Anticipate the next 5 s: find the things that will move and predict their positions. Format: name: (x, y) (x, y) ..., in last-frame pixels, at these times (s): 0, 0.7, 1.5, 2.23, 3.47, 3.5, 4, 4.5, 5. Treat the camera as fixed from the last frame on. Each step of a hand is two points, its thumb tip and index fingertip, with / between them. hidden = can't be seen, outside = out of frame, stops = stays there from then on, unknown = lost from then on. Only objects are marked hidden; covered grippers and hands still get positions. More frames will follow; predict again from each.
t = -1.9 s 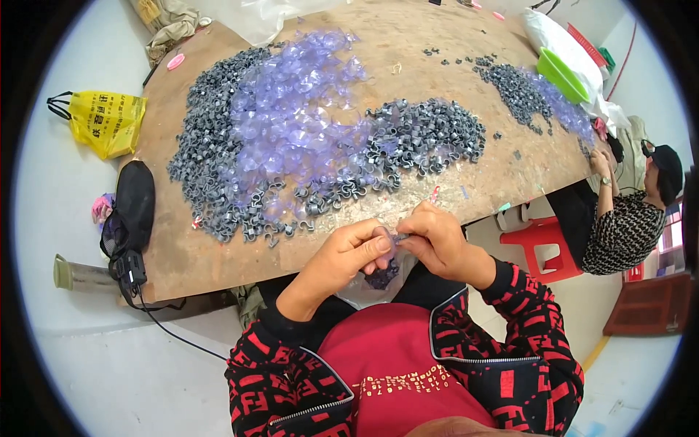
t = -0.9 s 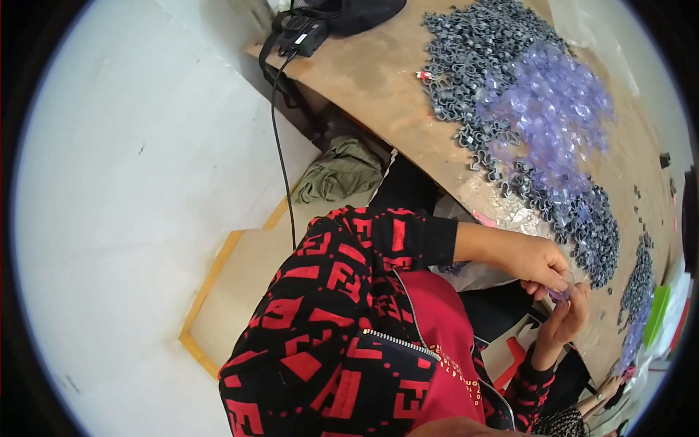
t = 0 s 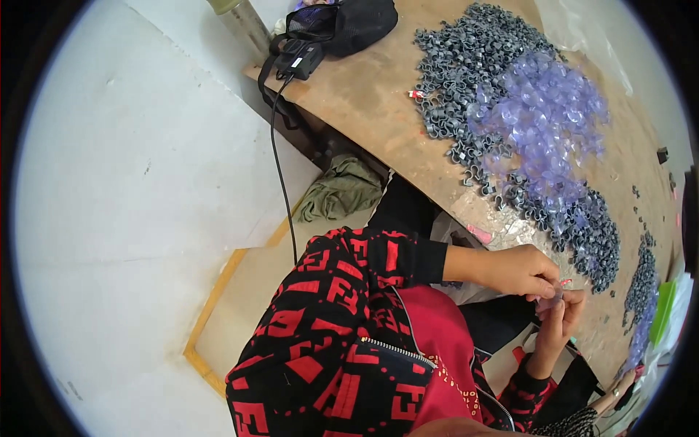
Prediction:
translucent purple suction cup: (548, 299) (549, 296) (550, 295) (556, 255) (537, 297) (538, 297) (538, 298) (549, 288) (538, 296)
small gray plastic clip: (558, 295) (557, 298) (561, 279) (564, 261) (545, 299) (544, 299) (551, 302) (560, 293) (552, 297)
left hand: (548, 297)/(542, 296) (556, 291)/(545, 298) (556, 288)/(541, 297) (558, 249)/(558, 253) (537, 291)/(541, 289) (538, 291)/(542, 288) (543, 295)/(536, 296) (543, 287)/(555, 279) (537, 297)/(532, 294)
right hand: (559, 300)/(559, 298) (557, 304)/(561, 296) (558, 299)/(567, 290) (562, 272)/(572, 256) (552, 306)/(550, 295) (551, 307)/(547, 294) (549, 311)/(554, 305) (558, 305)/(566, 298) (547, 312)/(555, 302)

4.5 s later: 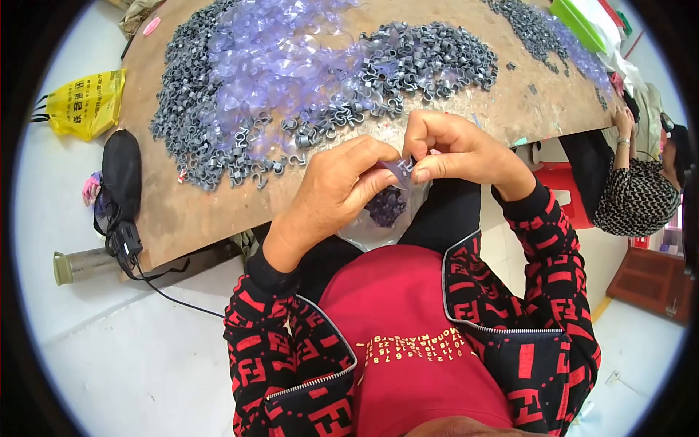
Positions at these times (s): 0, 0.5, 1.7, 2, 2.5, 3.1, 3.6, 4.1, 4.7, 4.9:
translucent purple suction cup: (398, 173) (396, 193) (393, 197) (393, 208) (392, 215) hidden hidden hidden hidden hidden
small gray plastic clip: (408, 166) (403, 181) (407, 191) (404, 203) hidden hidden hidden hidden hidden hidden
translucent purple suction cup: hidden hidden hidden hidden hidden hidden (264, 117) (330, 123) (365, 124) (365, 124)
small gray plastic clip: hidden hidden hidden hidden hidden hidden (399, 112) (397, 103) (383, 126) (383, 129)
left hand: (392, 179)/(392, 160) (392, 197)/(390, 197) (393, 198)/(391, 184) (392, 206)/(393, 198) (387, 216)/(390, 204) (287, 156)/(288, 141) (263, 132)/(263, 124) (313, 126)/(315, 120) (358, 129)/(360, 115) (358, 129)/(359, 116)
right hand: (417, 181)/(426, 158) (412, 201)/(418, 176) (404, 200)/(408, 184) (411, 222)/(420, 194) (412, 194)/(404, 171) (396, 101)/(393, 88) (406, 117)/(408, 106) (405, 108)/(395, 92) (392, 134)/(384, 113) (391, 138)/(381, 116)

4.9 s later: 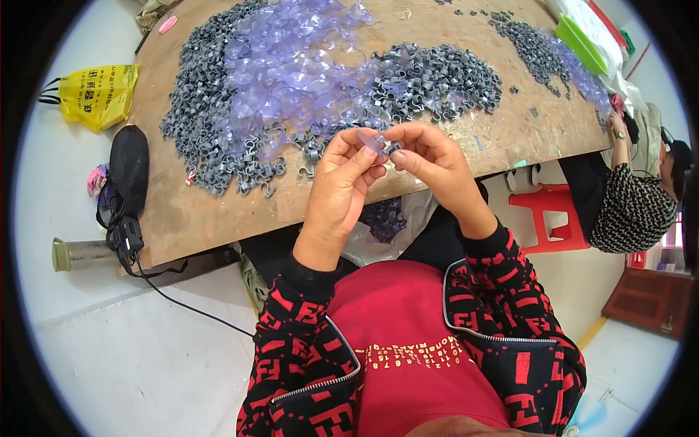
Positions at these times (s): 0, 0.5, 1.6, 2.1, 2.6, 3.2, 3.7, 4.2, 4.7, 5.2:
translucent purple suction cup: (374, 142) (383, 160) (385, 164) (382, 162) (383, 166) (377, 163) (381, 171) (384, 177) (397, 184) (406, 185)
small gray plastic clip: (391, 147) (397, 156) (395, 160) (403, 155) (395, 156) (397, 162) (398, 168) (402, 170) (406, 172) (403, 163)
left hand: (367, 147)/(369, 134) (376, 159)/(381, 147) (385, 168)/(382, 156) (376, 160)/(379, 156) (383, 164)/(390, 161) (375, 159)/(388, 155) (377, 171)/(380, 160) (379, 173)/(386, 168) (393, 182)/(398, 175) (399, 189)/(402, 185)
right hand: (398, 156)/(389, 135) (402, 163)/(391, 147) (404, 164)/(402, 156) (410, 160)/(407, 142) (403, 164)/(400, 148) (409, 160)/(391, 146) (407, 176)/(394, 158) (413, 180)/(396, 166) (418, 177)/(415, 164) (413, 165)/(413, 154)

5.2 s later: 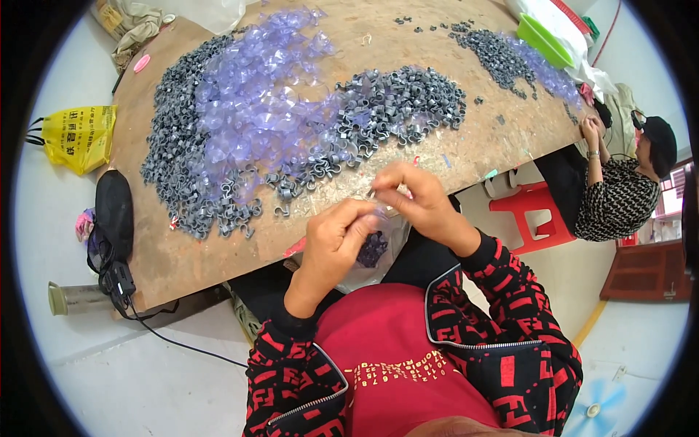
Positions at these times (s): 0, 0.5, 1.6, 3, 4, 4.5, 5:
translucent purple suction cup: (378, 213) (362, 178) (359, 214) (366, 244) (367, 272) (356, 236) (344, 168)
small gray plastic clip: (372, 192) (377, 171) (370, 210) (374, 239) (377, 266) (366, 226) (352, 161)
left hand: (372, 217)/(374, 213) (357, 179)/(363, 172) (353, 213)/(358, 212) (358, 247)/(358, 242) (364, 263)/(365, 270) (355, 233)/(358, 237) (332, 165)/(339, 161)
right hand: (383, 193)/(381, 183) (386, 178)/(384, 162) (379, 213)/(372, 205) (382, 241)/(382, 238) (388, 273)/(389, 255) (373, 237)/(378, 218) (362, 153)/(362, 155)

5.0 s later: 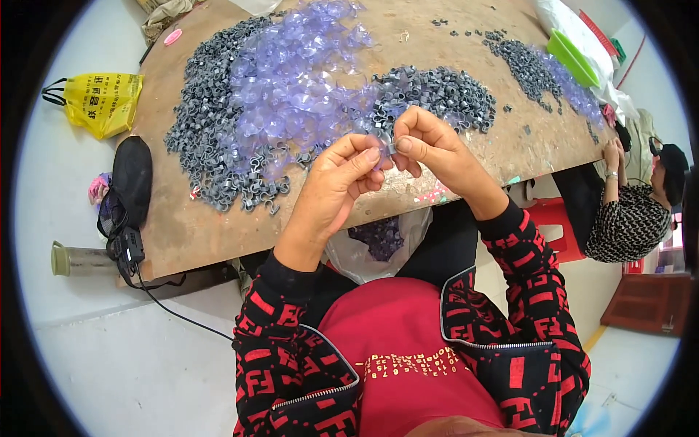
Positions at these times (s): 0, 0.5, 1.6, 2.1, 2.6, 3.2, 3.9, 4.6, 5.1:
translucent purple suction cup: (381, 154) (388, 230) hidden hidden hidden hidden hidden hidden hidden
translucent purple suction cup: hidden hidden hidden (307, 118) (343, 129) (354, 160) (384, 172) (379, 170) (387, 172)
small gray plastic clip: hidden hidden hidden hidden hidden hidden (408, 154) (412, 152) (398, 165)
left hand: (371, 149)/(377, 147) (382, 226)/(386, 220) (293, 121)/(292, 112) (313, 121)/(312, 107) (349, 134)/(350, 124) (352, 157)/(353, 149) (382, 167)/(382, 161) (372, 167)/(377, 161) (382, 170)/(383, 164)
right hand: (402, 141)/(401, 143) (406, 201)/(406, 194) (416, 134)/(417, 125) (416, 128)/(413, 117) (398, 136)/(395, 120) (415, 126)/(413, 116) (415, 156)/(414, 144) (413, 161)/(408, 145) (406, 170)/(401, 158)

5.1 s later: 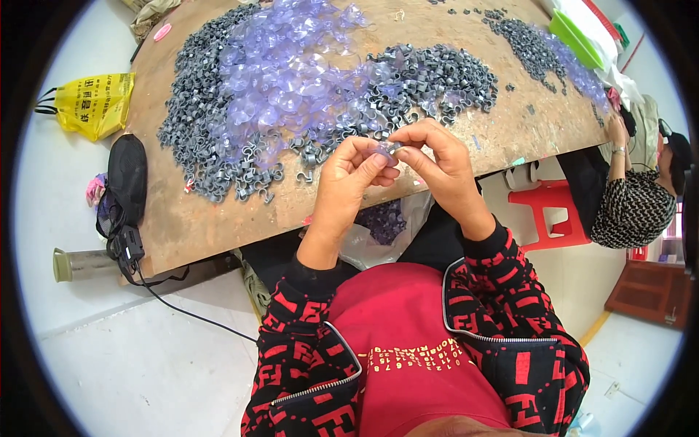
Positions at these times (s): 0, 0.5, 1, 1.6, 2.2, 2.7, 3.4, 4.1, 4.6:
translucent purple suction cup: (383, 154) (381, 156) (380, 157) (382, 161) (392, 159) (388, 158) (391, 176) (391, 203) (385, 220)
small gray plastic clip: (394, 146) (396, 147) (402, 149) (409, 152) (405, 153) (397, 156) (403, 175) (400, 198) (400, 220)
left hand: (378, 152)/(379, 146) (377, 157)/(383, 150) (374, 159)/(379, 150) (374, 162)/(376, 151) (384, 163)/(387, 153) (384, 164)/(387, 154) (382, 178)/(388, 172) (387, 208)/(382, 198) (383, 214)/(379, 227)
right hand: (403, 152)/(397, 139) (404, 152)/(397, 139) (410, 158)/(396, 142) (416, 161)/(407, 146) (413, 154)/(409, 143) (406, 157)/(408, 147) (413, 176)/(405, 165) (413, 195)/(410, 198) (410, 229)/(416, 213)

